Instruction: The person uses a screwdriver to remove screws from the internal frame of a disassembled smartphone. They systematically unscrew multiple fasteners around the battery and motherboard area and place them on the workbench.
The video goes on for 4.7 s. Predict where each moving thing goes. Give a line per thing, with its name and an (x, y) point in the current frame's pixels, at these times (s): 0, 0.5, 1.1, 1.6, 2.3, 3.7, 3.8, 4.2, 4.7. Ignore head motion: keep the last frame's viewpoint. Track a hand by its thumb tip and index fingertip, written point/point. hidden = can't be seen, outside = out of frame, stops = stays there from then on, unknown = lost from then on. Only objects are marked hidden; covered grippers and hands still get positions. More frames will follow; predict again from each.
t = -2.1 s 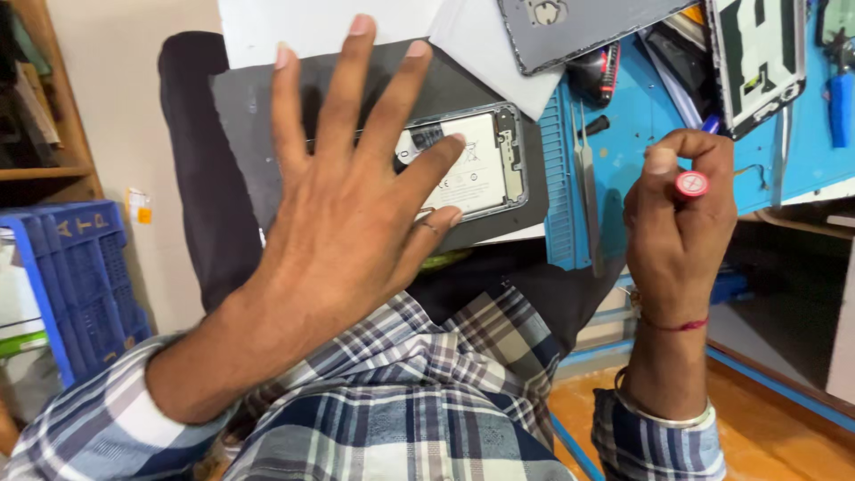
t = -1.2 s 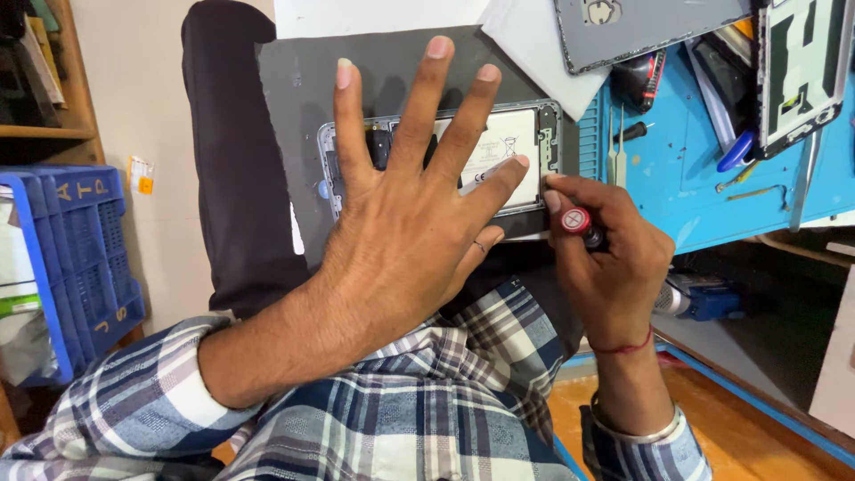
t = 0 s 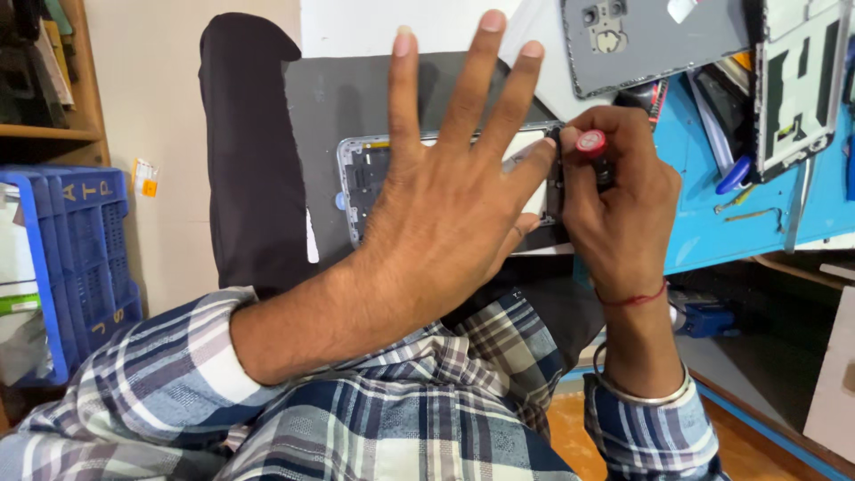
grey precision screwdriver with red cap: (598, 159) (619, 170) (766, 202) (704, 151) (697, 136) (653, 165) (666, 172) (668, 157) (654, 141)
left hand: (537, 217)/(542, 141) (540, 219)/(546, 142) (546, 220)/(544, 146) (556, 227)/(529, 159) (557, 224)/(555, 153) (548, 220)/(547, 144) (549, 219)/(549, 141) (549, 218)/(550, 135) (548, 214)/(545, 133)
right hand: (568, 128)/(586, 132) (587, 147)/(588, 139) (738, 192)/(854, 177) (676, 160)/(818, 176) (654, 131)/(801, 139) (618, 161)/(797, 207) (619, 164)/(800, 209) (611, 171)/(760, 201) (602, 153)/(754, 175)

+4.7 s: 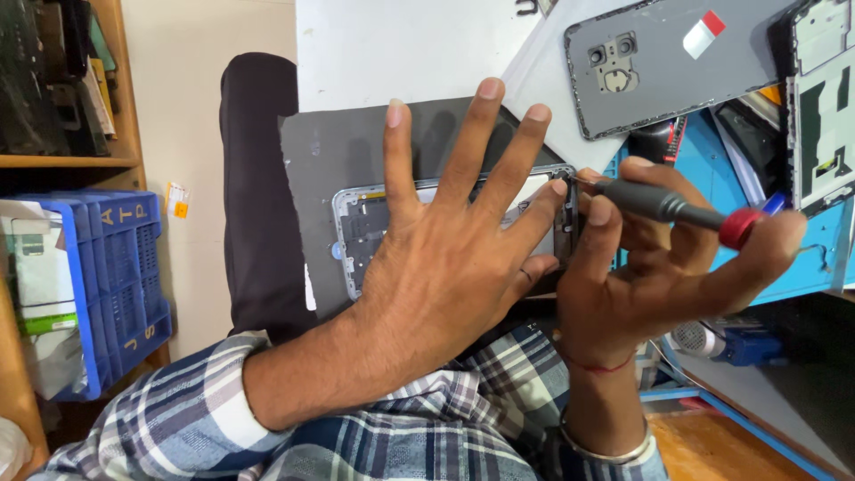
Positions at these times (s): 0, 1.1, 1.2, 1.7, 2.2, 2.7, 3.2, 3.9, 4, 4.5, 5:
grey precision screwdriver with red cap: (661, 204) (650, 193) (652, 187) (663, 187) (679, 180) (667, 170) (670, 168) (685, 180) (693, 184) (851, 313) (764, 295)
left hand: (554, 270)/(548, 189) (549, 288)/(541, 203) (549, 286)/(541, 205) (547, 283)/(539, 206) (552, 283)/(545, 208) (548, 283)/(544, 211) (550, 287)/(552, 209) (477, 358)/(474, 344) (477, 354)/(474, 341) (478, 350)/(472, 335) (471, 349)/(463, 332)
right hand: (609, 209)/(767, 252) (601, 216)/(666, 175) (606, 195)/(683, 159) (604, 182)/(676, 146) (616, 185)/(702, 159) (611, 187)/(696, 153) (603, 183)/(685, 141) (606, 180)/(696, 124) (625, 187)/(699, 113) outside (732, 256)/(746, 249)

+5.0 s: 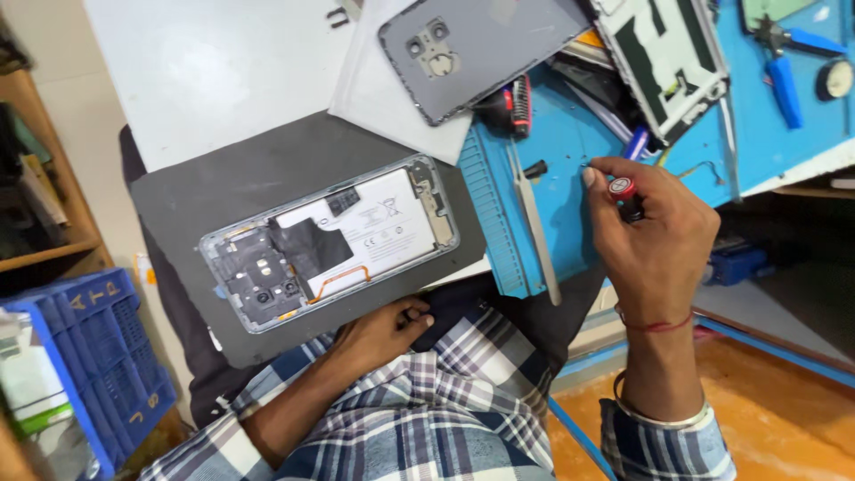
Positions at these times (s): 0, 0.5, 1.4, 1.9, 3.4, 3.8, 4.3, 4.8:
grey precision screwdriver with red cap: (627, 199) (624, 188) (627, 185) (576, 226) (488, 166) (486, 162) (587, 201) (500, 76)
left hand: (428, 323)/(421, 310) (432, 320)/(424, 307) (435, 321)/(429, 302) (433, 318)/(428, 302) (437, 321)/(431, 307) (436, 321)/(430, 301) (430, 401)/(434, 363) (433, 259)/(397, 185)
right hand: (592, 172)/(602, 162) (583, 175)/(591, 176) (582, 169)/(589, 169) (514, 200)/(519, 197) (431, 168)/(429, 144) (439, 163)/(437, 118) (565, 186)/(643, 167) (447, 127)/(629, 25)

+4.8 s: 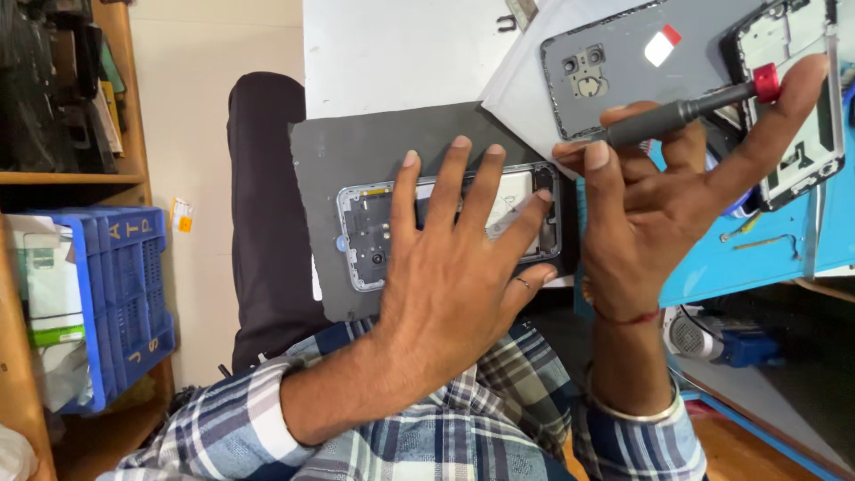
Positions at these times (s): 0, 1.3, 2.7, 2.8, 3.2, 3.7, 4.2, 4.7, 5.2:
grey precision screwdriver with red cap: (665, 120) (642, 125) (635, 139) (634, 143) (631, 153) (628, 150) (636, 138) stops
left hand: (550, 272)/(538, 195) (535, 270)/(535, 198) stops
right hand: (601, 154)/(807, 105) (578, 146)/(770, 110) (578, 171)/(733, 157) (574, 176)/(723, 164) (571, 174)/(722, 169) (573, 175)/(719, 173) (579, 167)/(731, 156) (572, 172)/(727, 159) (577, 165)/(739, 154)

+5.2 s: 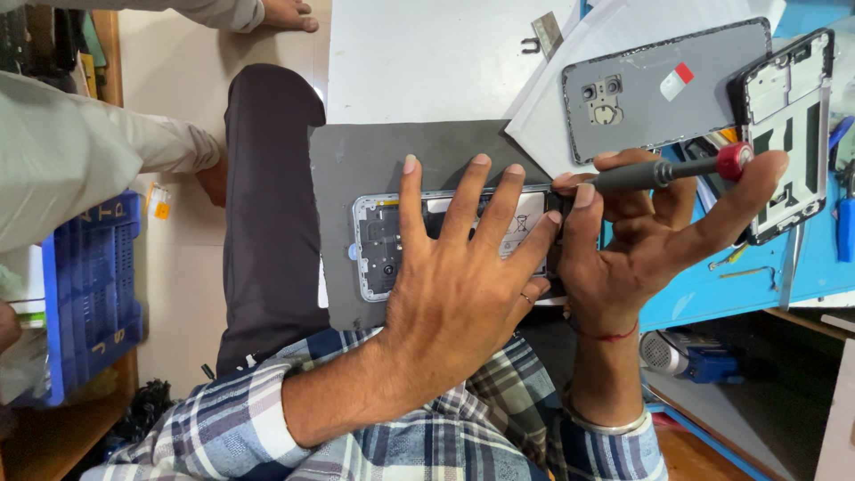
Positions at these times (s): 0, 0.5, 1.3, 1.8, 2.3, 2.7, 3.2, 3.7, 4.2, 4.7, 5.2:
grey precision screwdriver with red cap: (651, 174) (647, 171) (642, 176) (644, 168) (633, 176) (638, 171) (622, 173) (615, 179) (618, 177) (617, 175) (624, 173)
right hand: (591, 193)/(756, 199) (586, 196)/(737, 201) (585, 191)/(730, 202) (584, 191)/(732, 193) (579, 188)/(719, 195) (579, 183)/(719, 192) (570, 188)/(706, 190) (566, 191)/(698, 197) (567, 197)/(695, 203) (564, 188)/(700, 193) (571, 190)/(707, 190)

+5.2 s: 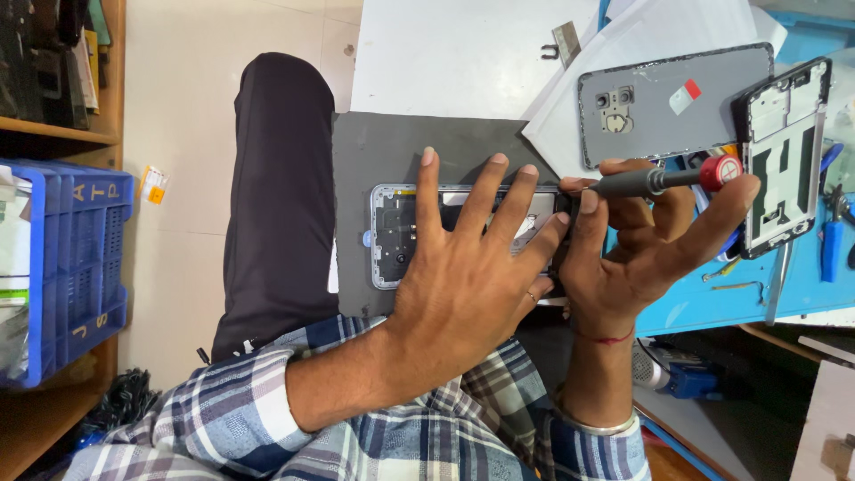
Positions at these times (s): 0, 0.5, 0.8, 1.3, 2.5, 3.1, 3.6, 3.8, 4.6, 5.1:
grey precision screwdriver with red cap: (651, 182) (657, 180) (656, 186) (647, 190) (642, 182) (673, 200) (679, 219) (660, 211) (835, 295) (711, 282)
right hand: (593, 195)/(735, 203) (594, 200)/(737, 205) (594, 195)/(747, 207) (587, 196)/(728, 214) (608, 175)/(689, 164) (610, 172)/(694, 159) (623, 197)/(691, 178) (605, 197)/(678, 180) (852, 267)/outside (697, 254)/(707, 250)

